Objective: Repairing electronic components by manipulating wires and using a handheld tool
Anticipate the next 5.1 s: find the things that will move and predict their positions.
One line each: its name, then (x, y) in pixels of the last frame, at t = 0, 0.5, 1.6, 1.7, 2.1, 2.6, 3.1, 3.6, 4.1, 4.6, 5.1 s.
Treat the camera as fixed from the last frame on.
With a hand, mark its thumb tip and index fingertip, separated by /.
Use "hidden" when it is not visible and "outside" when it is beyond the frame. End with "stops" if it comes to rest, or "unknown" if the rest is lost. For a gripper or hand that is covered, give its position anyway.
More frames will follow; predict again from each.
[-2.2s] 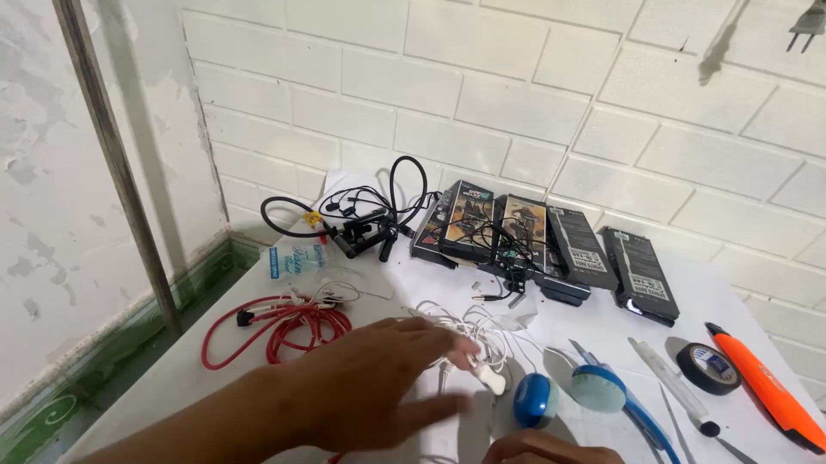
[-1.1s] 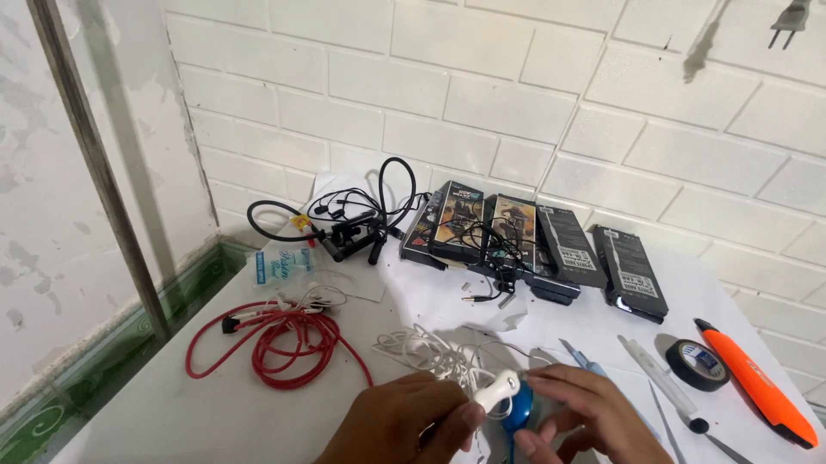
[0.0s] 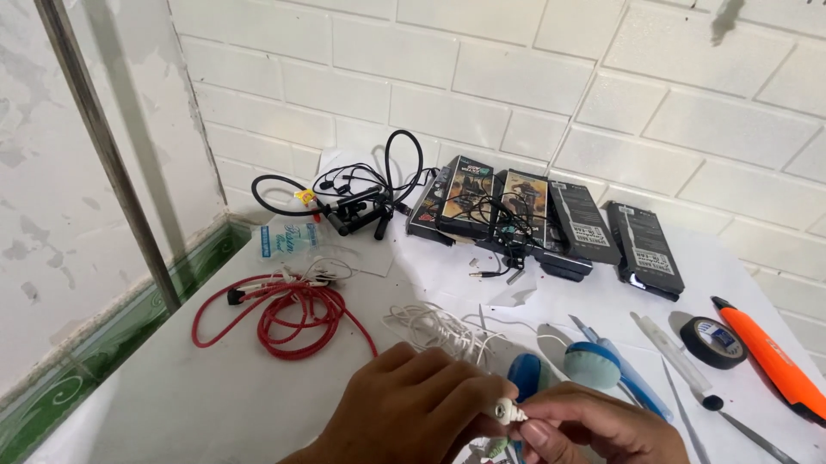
white plastic inline microphone casing: (503, 411) (507, 423) (509, 410) (509, 402) (514, 400) (520, 413) (526, 416) (523, 421) (519, 414) (504, 400) (509, 399)
left hand: (511, 414)/(502, 390) (506, 429)/(498, 407) (507, 432)/(510, 397) (503, 427)/(509, 393) (492, 423)/(511, 385) (497, 433)/(517, 391) (499, 433)/(507, 405) (496, 439)/(500, 421) (503, 431)/(521, 380) (497, 408)/(506, 378) (488, 423)/(500, 388)
right hand: (528, 431)/(514, 418) (528, 441)/(522, 442) (543, 409)/(524, 427) (547, 403)/(527, 420) (543, 409)/(537, 414) (518, 436)/(518, 413) (516, 432)/(523, 417) (511, 436)/(521, 406) (517, 429)/(520, 400) (742, 291)/(743, 285) (757, 347)/(758, 329)

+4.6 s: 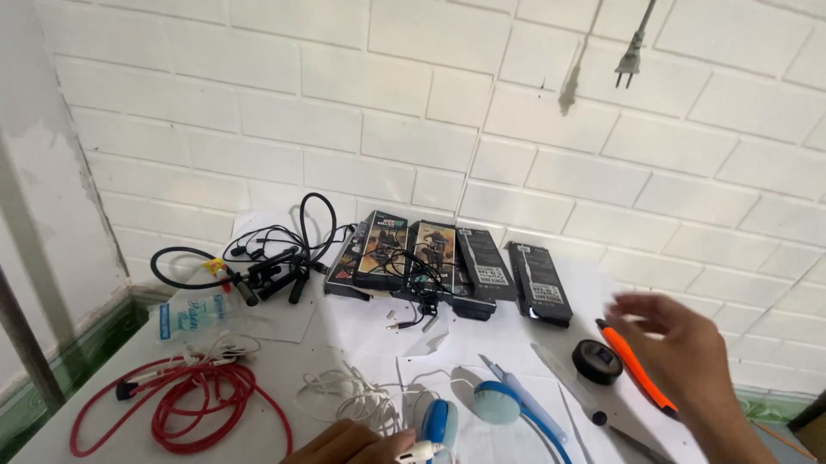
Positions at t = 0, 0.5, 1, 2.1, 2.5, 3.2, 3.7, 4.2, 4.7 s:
orange utility knife: (634, 366) (640, 361) (659, 304) (521, 425) (518, 430) (513, 434) (504, 441) stops
left hand: (413, 463)/(418, 430) outside/(411, 442) outside/(408, 444) (398, 463)/(404, 441) outside/(403, 443) outside/(403, 444) stops
right hand: (606, 316)/(608, 310) (634, 359)/(635, 343) (660, 304)/(652, 280) (509, 435)/(481, 412) (507, 441)/(480, 413) (503, 448)/(480, 414) (498, 459)/(478, 427) stops

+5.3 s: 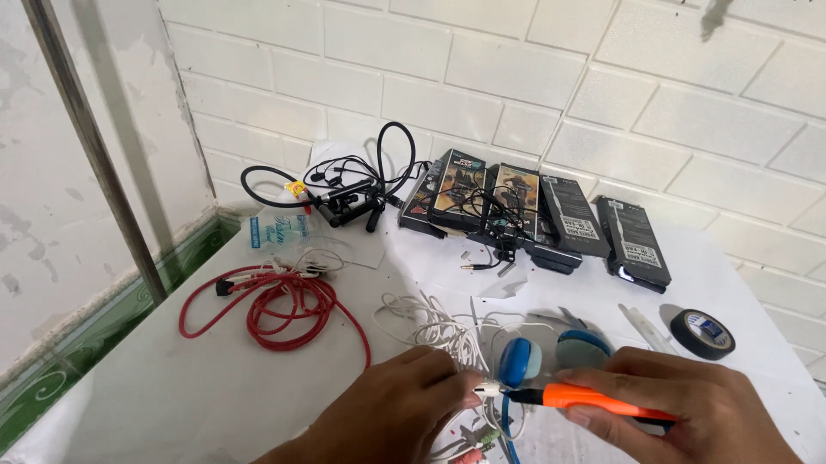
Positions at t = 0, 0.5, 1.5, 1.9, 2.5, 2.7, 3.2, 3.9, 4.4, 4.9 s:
orange utility knife: (594, 401) (593, 402) (603, 410) (606, 406) (610, 403) (608, 403) (606, 408) (589, 418) (582, 425) (566, 428)
left hand: (466, 412)/(482, 383) (470, 409)/(483, 385) (464, 406)/(481, 387) (467, 402)/(481, 381) (469, 406)/(483, 386) (474, 406)/(485, 387) (469, 408)/(485, 385) (466, 410)/(479, 391) (472, 412)/(477, 400) (472, 411)/(480, 399)
right hand: (578, 417)/(552, 385) (576, 418)/(557, 383) (600, 428)/(557, 390) (619, 439)/(567, 402) (612, 432)/(579, 374) (610, 434)/(574, 377) (611, 441)/(576, 381) (607, 441)/(568, 391) (601, 453)/(574, 410) (587, 448)/(574, 414)

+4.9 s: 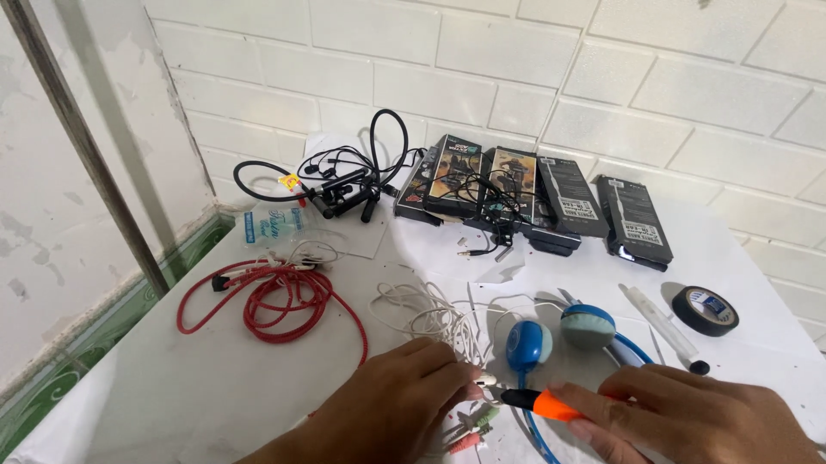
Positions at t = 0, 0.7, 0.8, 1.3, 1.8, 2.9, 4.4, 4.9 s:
white plastic inline microphone casing: (485, 382) (488, 386) (492, 386) (485, 383) (489, 388) (487, 387) (484, 365) (480, 366)
orange utility knife: (565, 410) (581, 407) (578, 408) (575, 421) (596, 418) (603, 417) (588, 415) (695, 304)
left hand: (470, 396)/(477, 384) (466, 401)/(480, 382) (464, 400)/(480, 382) (466, 398)/(477, 384) (467, 399)/(478, 384) (468, 402)/(480, 383) (464, 383)/(482, 351) (463, 380)/(476, 358)
right hand: (586, 429)/(573, 396) (586, 429)/(554, 376) (585, 427)/(556, 380) (592, 434)/(582, 403) (593, 426)/(555, 380) (589, 433)/(559, 383) (598, 429)/(573, 389) (656, 324)/(662, 276)

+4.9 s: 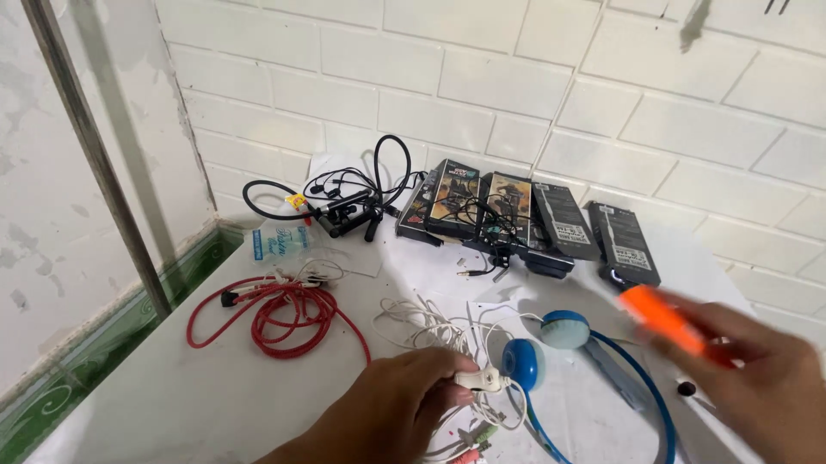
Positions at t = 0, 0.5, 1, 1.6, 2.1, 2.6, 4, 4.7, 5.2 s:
white plastic inline microphone casing: (479, 380) (488, 406) (500, 407) (472, 361) (454, 296) (426, 273) stops
orange utility knife: (671, 322) (753, 328) (764, 343) stops
tangled white headset cable: (438, 331) (436, 338) (437, 337) (430, 327) (449, 346) (435, 341) (444, 324) stops
left hand: (463, 394)/(475, 373) (472, 423)/(479, 399) (486, 420)/(493, 396) (463, 381)/(470, 344) (452, 323)/(457, 291) (415, 279)/(423, 266) (472, 377)/(481, 359) (475, 390)/(484, 375) (485, 410)/(494, 381)
right hand: (643, 343)/(649, 298) (733, 323)/(754, 323) (746, 311)/(755, 307) (487, 378)/(473, 344) (491, 380)/(490, 353) (500, 391)/(494, 356) (510, 367)/(505, 344) (518, 367)/(504, 350) (521, 367)/(513, 361)

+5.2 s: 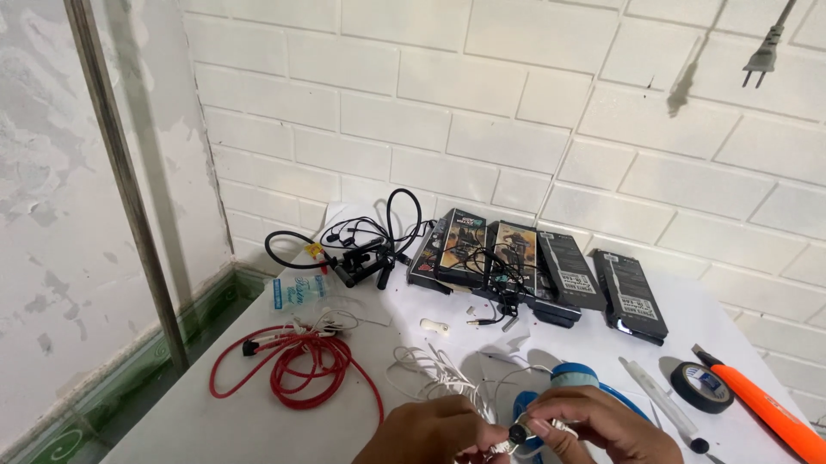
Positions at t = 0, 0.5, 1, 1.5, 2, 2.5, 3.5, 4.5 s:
tangled white headset cable: (450, 379) (449, 382) (449, 381) (442, 376) (445, 378) (447, 384) (457, 386) (455, 398)
left hand: outside/(507, 440) outside/(508, 449) outside/(498, 443) (496, 443)/(495, 426) (507, 445)/(498, 432) (496, 456)/(512, 436) (489, 425)/(495, 424) (456, 323)/(461, 313)
right hand: (534, 425)/(526, 418) outside/(532, 412) (553, 448)/(529, 411) outside/(515, 427) (535, 449)/(516, 422) (541, 452)/(522, 424) (538, 417)/(540, 411) (534, 417)/(540, 411)

